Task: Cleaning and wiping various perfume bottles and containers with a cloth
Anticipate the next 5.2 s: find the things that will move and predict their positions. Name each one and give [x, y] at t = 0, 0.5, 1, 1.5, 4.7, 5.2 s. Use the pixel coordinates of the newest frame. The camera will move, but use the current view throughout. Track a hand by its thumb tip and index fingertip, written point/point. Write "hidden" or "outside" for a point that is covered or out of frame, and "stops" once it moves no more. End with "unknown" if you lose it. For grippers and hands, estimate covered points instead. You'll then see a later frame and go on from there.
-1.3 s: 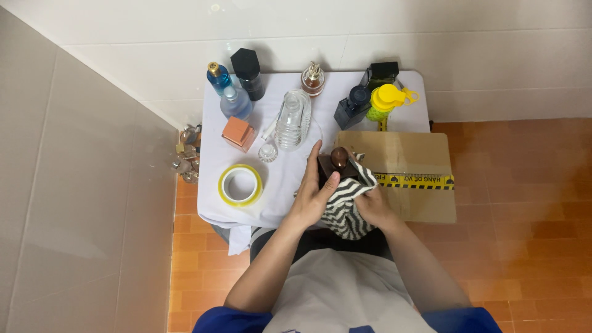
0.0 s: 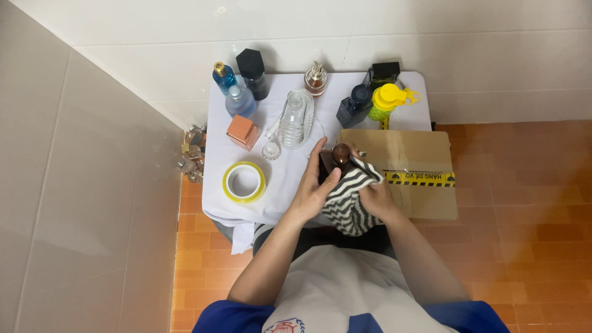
dark brown perfume bottle with round cap: [338, 161] [341, 164] [338, 163] [341, 166] hidden [290, 75]
black and white striped cloth: [352, 199] [348, 203] [350, 202] [346, 203] [341, 176] [341, 179]
left hand: [340, 168]/[323, 135] [338, 170]/[327, 138] [327, 165]/[317, 137] [321, 157]/[337, 149] unknown
right hand: [352, 173]/[347, 157] [336, 180]/[346, 145] [344, 180]/[343, 160] [330, 189]/[334, 174] [352, 156]/[345, 159] [355, 163]/[346, 152]

